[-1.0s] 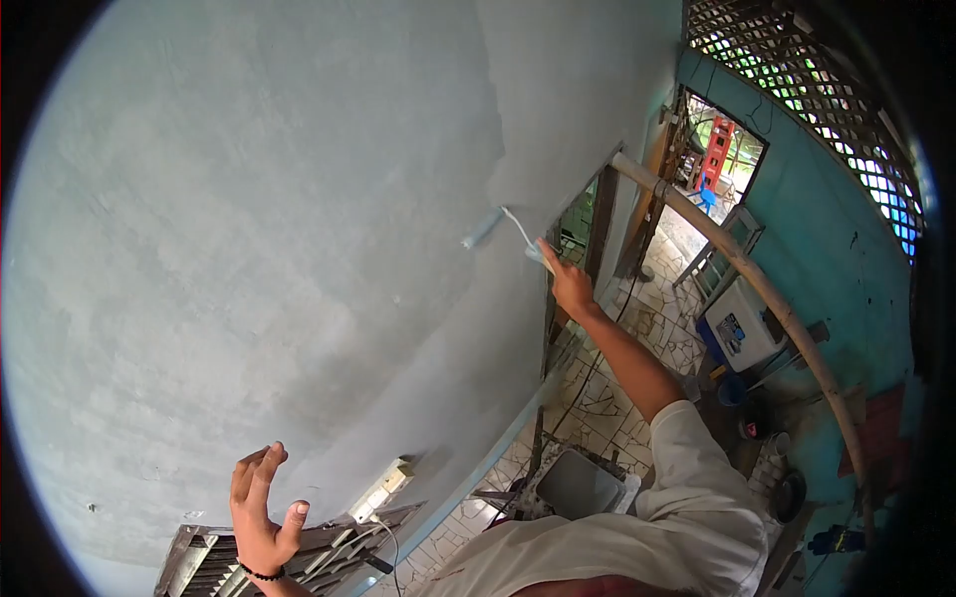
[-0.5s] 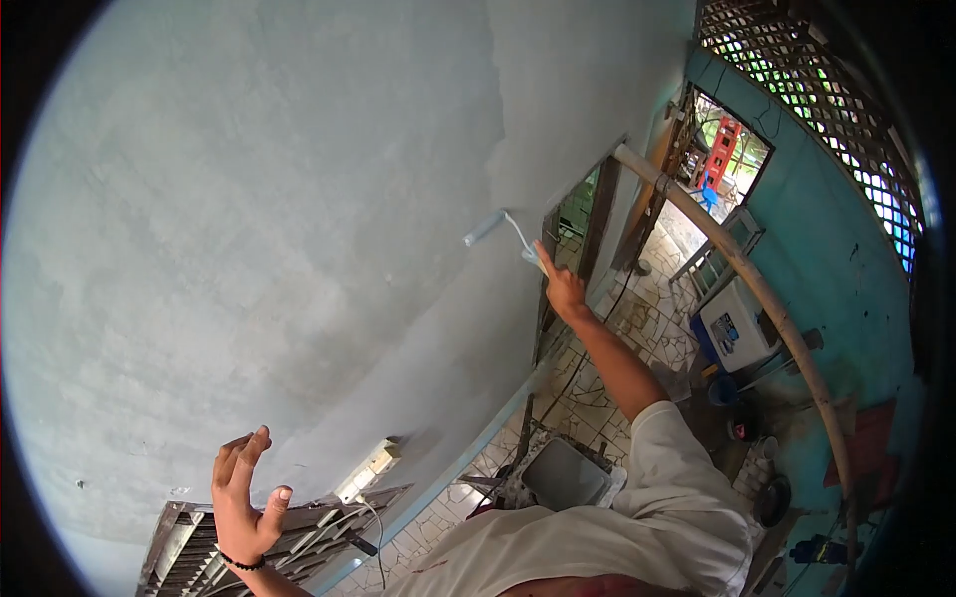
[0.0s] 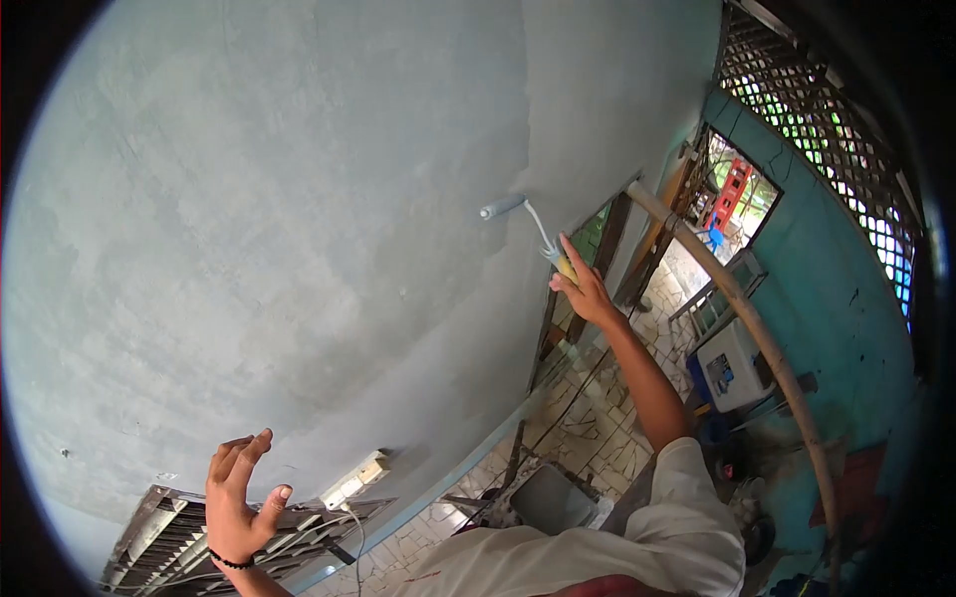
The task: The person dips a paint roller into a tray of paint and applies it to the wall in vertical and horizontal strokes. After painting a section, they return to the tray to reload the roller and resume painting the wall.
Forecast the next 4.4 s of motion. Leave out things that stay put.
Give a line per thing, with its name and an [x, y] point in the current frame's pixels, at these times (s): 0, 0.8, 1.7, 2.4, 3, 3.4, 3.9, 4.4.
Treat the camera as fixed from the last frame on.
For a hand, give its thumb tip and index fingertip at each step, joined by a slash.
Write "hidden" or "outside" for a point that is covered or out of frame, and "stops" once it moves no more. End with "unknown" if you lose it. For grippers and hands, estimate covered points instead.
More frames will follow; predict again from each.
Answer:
small paint roller with yellow handle: [544, 236] [537, 232] [527, 249] [537, 239] [549, 177] [545, 258] [550, 206] [555, 174]
left hand: [295, 492]/[264, 436] [321, 488]/[293, 432] [320, 500]/[302, 453] [319, 493]/[300, 443] [329, 489]/[312, 437] [323, 493]/[305, 443] [318, 502]/[299, 453] [328, 487]/[316, 441]
right hand: [557, 274]/[563, 233] [550, 270]/[548, 238] [533, 281]/[537, 250] [541, 270]/[545, 238] [560, 218]/[562, 181] [558, 286]/[556, 256] [556, 241]/[562, 207] [563, 211]/[568, 175]

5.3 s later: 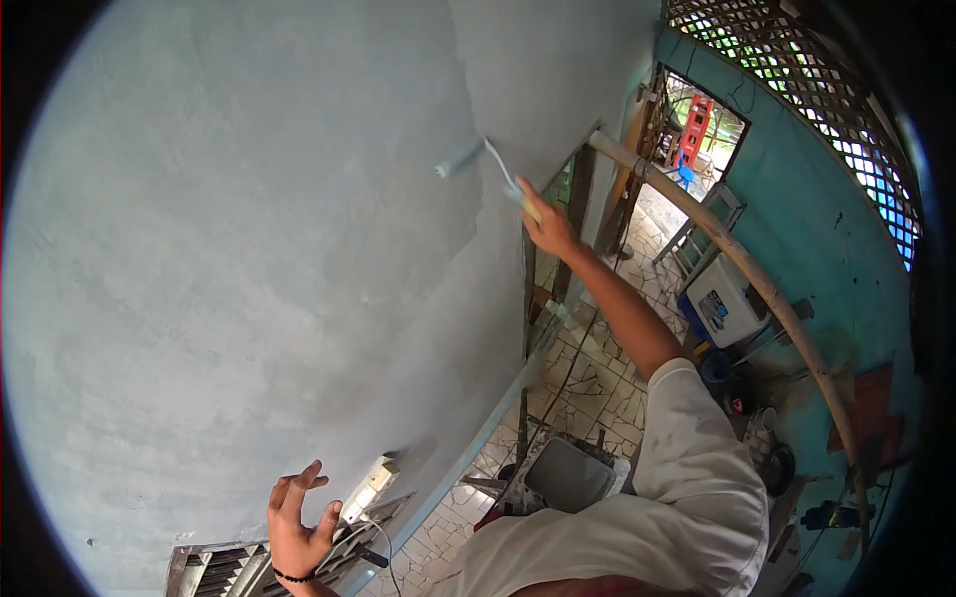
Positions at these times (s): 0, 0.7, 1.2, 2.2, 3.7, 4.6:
small paint roller with yellow handle: [508, 178] [513, 201] [513, 161] [515, 237] [519, 227] [510, 234]
left hand: [338, 507]/[314, 466] [336, 510]/[313, 471] [336, 509]/[314, 468] [332, 527]/[307, 489] [353, 516]/[330, 477] [351, 518]/[330, 483]
right hand: [522, 212]/[521, 173] [531, 234]/[525, 202] [530, 195]/[528, 155] [533, 264]/[526, 234] [541, 257]/[532, 221] [529, 262]/[523, 227]

